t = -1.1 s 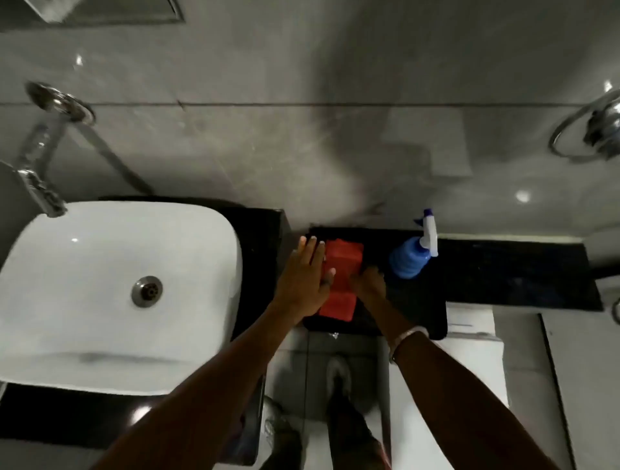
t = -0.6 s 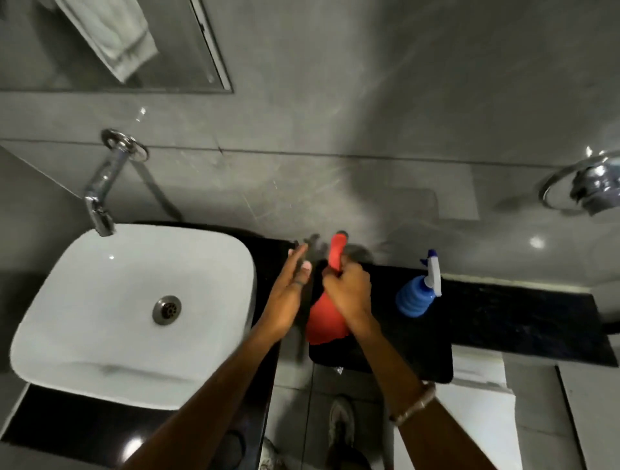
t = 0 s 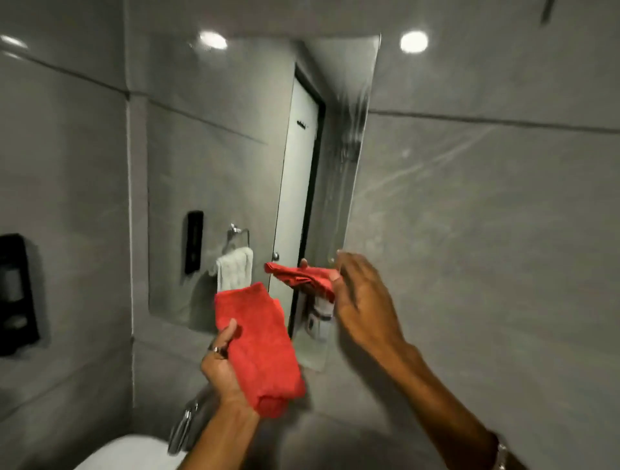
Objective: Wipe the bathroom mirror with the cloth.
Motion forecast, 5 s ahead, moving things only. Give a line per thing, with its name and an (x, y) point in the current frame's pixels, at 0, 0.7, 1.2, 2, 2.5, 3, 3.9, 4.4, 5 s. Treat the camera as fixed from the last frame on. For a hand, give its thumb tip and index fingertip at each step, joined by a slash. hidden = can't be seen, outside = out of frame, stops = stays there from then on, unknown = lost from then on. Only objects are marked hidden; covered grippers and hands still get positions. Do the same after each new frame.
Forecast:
red cloth: (260, 349) (277, 123) (329, 123) (322, 106) (340, 157) (313, 331) (338, 104) (275, 86) (165, 72)
left hand: (241, 313)/(259, 307) (296, 108)/(269, 69) (361, 131)/(357, 83) (352, 90)/(332, 43) (372, 146)/(358, 109) (336, 340)/(329, 309) (375, 95)/(365, 46) (302, 70)/(287, 22) (172, 48)/(149, 12)
right hand: (335, 274)/(338, 253) (386, 103)/(409, 55) (392, 102)/(409, 59) (392, 114)/(410, 68) (383, 131)/(403, 90) (359, 249)/(375, 215) (384, 90)/(390, 49) (330, 30)/outside (192, 22)/(178, 1)

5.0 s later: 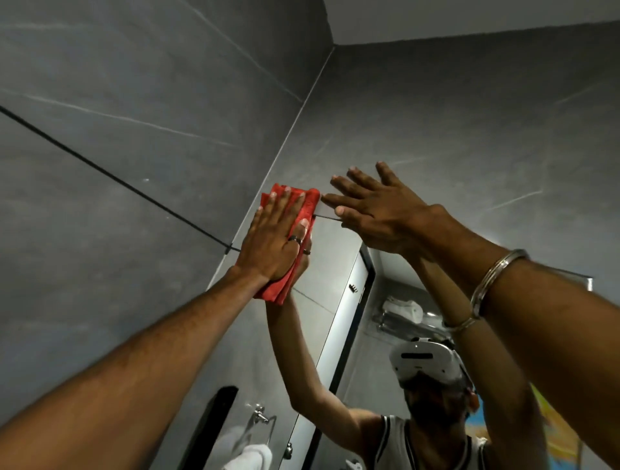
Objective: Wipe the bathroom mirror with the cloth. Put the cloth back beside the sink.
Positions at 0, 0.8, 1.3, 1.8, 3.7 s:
red cloth: (284, 242) (215, 379) outside outside hidden
left hand: (302, 224)/(292, 191) (249, 381)/(236, 333) outside outside unknown
right hand: (337, 209)/(324, 189) (256, 403)/(267, 343) outside outside unknown

